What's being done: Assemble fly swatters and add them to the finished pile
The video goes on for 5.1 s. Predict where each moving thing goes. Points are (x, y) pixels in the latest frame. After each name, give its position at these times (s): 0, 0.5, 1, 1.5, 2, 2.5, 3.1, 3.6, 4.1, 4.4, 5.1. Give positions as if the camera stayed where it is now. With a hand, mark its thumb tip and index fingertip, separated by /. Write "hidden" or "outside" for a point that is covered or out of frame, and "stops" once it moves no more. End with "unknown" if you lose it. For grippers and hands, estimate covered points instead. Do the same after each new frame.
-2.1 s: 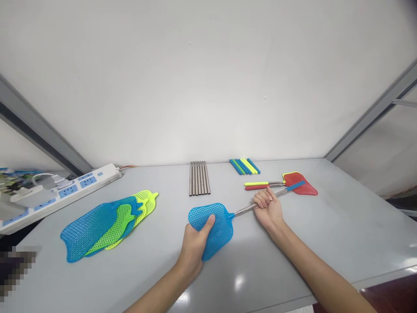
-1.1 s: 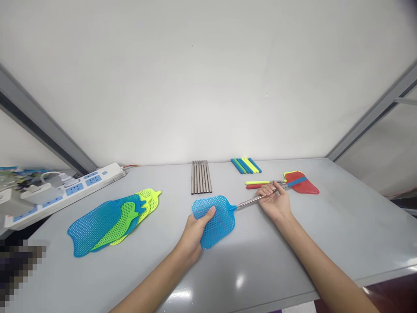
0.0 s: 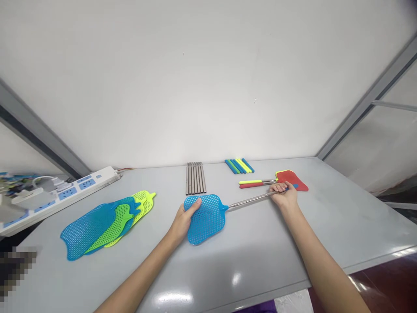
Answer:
blue fly swatter: (236, 205) (233, 204) (231, 205) (229, 204) (229, 204) (230, 204) (229, 207) (230, 207) (230, 209) (231, 210) (230, 214)
left hand: (201, 200)/(208, 200) (200, 198)/(207, 201) (197, 198)/(203, 199) (195, 197)/(201, 200) (196, 197)/(200, 201) (197, 197)/(203, 200) (200, 202)/(197, 190) (227, 238)/(224, 205) (221, 237)/(220, 203) (223, 238)/(222, 204) (221, 242)/(223, 212)
right hand: (283, 182)/(287, 188) (282, 182)/(287, 189) (280, 182)/(284, 191) (278, 183)/(283, 192) (278, 183)/(282, 193) (274, 183)/(279, 192) (274, 181)/(277, 188) (270, 180)/(273, 187) (275, 178)/(278, 185) (276, 178)/(280, 186) (272, 181)/(277, 192)

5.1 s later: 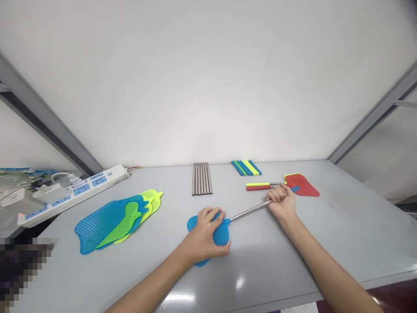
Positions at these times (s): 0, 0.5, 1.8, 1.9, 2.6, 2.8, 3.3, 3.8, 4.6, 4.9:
blue fly swatter: (237, 217) (235, 218) (232, 221) (232, 222) (232, 221) (232, 222) (231, 222) (232, 223) (229, 224) (227, 224)
left hand: (227, 245)/(229, 215) (227, 245)/(232, 219) (225, 224)/(223, 234) (225, 223)/(224, 234) (226, 222)/(225, 234) (227, 223)/(226, 234) (227, 224)/(225, 235) (227, 224)/(225, 235) (223, 224)/(222, 235) (222, 223)/(221, 235)
right hand: (282, 184)/(286, 197) (280, 186)/(285, 198) (272, 188)/(276, 201) (271, 188)/(276, 201) (269, 189)/(273, 202) (269, 187)/(273, 198) (273, 184)/(277, 193) (281, 183)/(282, 193) (280, 189)/(282, 199) (278, 190)/(279, 201)

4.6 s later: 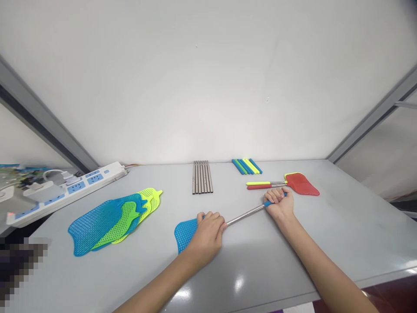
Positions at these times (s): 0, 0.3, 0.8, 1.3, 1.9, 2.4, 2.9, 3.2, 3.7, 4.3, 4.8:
blue fly swatter: (230, 223) (228, 223) (227, 224) (228, 222) (227, 224) (227, 225) (227, 226) (228, 225) (226, 225) (219, 218) (220, 219)
left hand: (224, 223)/(223, 234) (223, 222)/(222, 234) (222, 223)/(222, 233) (224, 222)/(222, 233) (229, 224)/(225, 232) (229, 226)/(223, 238) (230, 229)/(225, 235) (228, 226)/(226, 237) (229, 228)/(226, 235) (224, 218)/(220, 224) (225, 219)/(221, 226)
right hand: (281, 188)/(283, 198) (279, 189)/(280, 200) (276, 191)/(276, 203) (272, 189)/(274, 199) (270, 188)/(275, 194) (269, 187)/(275, 193) (269, 188)/(277, 195) (271, 188)/(277, 196) (276, 184)/(277, 192) (264, 180)/(259, 180) (268, 179)/(259, 176)

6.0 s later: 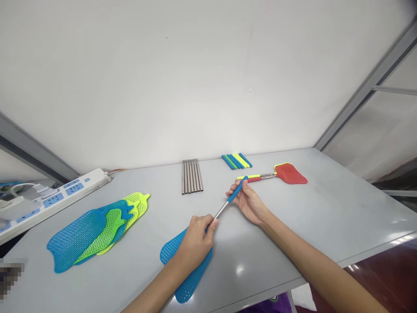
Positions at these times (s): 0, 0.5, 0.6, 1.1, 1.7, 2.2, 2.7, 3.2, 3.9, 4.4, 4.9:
blue fly swatter: (211, 223) (209, 224) (210, 225) (212, 222) (211, 219) (219, 204) (223, 202) (224, 206) (222, 202) (214, 191) (230, 198)
left hand: (217, 220)/(213, 236) (218, 220)/(214, 230) (218, 221)/(214, 230) (217, 221)/(215, 233) (217, 218)/(213, 230) (210, 212)/(206, 194) (205, 206)/(208, 202) (208, 212)/(209, 206) (204, 207)/(208, 203) (181, 200)/(193, 189) (180, 216)/(218, 206)
right hand: (247, 180)/(240, 184) (246, 179)/(241, 182) (248, 178)/(244, 181) (245, 182)/(240, 184) (245, 180)/(240, 183) (255, 174)/(252, 177) (257, 175)/(256, 178) (259, 176)/(257, 182) (255, 174)/(253, 181) (246, 185)/(243, 172) (242, 184)/(243, 173)

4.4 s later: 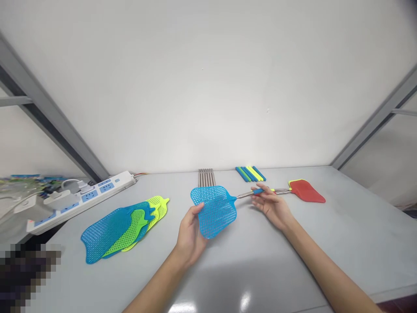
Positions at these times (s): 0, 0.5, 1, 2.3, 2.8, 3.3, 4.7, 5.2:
blue fly swatter: (233, 199) (247, 208) (326, 207) (305, 195) (299, 193) (291, 191) stops
metal rod: (214, 180) (214, 180) (214, 180) (214, 180) (214, 180) (214, 180) (219, 191) (222, 197)
left hand: (205, 205)/(215, 196) (210, 218)/(241, 213) (213, 208)/(248, 217) (207, 203)/(217, 209) (200, 200)/(210, 205) (201, 199)/(209, 205) (236, 232)/(235, 210) (239, 240)/(243, 216)
right hand: (263, 196)/(260, 184) (259, 196)/(260, 184) (277, 185)/(273, 181) (277, 187)/(282, 196) (272, 190)/(276, 197) (272, 191)/(266, 195) (267, 192)/(260, 194) (259, 194)/(254, 198)

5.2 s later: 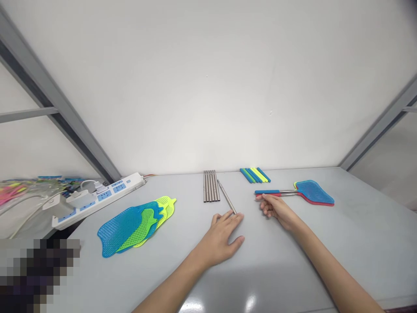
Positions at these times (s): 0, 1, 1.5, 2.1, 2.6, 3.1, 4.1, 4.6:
metal rod: (227, 197) (237, 202) (237, 202) (246, 207) (249, 207) (251, 206) (264, 200) (266, 194)
yellow swatter head: (165, 208) (165, 208) (165, 208) (165, 208) (165, 208) (164, 211) (214, 215) (220, 215)
left hand: (243, 239)/(247, 216) (239, 230)/(242, 223) (238, 226)/(242, 221) (242, 230)/(248, 220) (205, 199)/(209, 190) (174, 202)/(173, 201) (216, 209)/(217, 209) (219, 215)/(219, 217)
right hand: (264, 195)/(258, 199) (252, 204)/(243, 200) (253, 203)/(243, 201) (252, 206)/(241, 205) (250, 211)/(244, 209) (252, 210)/(247, 208) (267, 202)/(258, 190) (269, 197)/(267, 189)

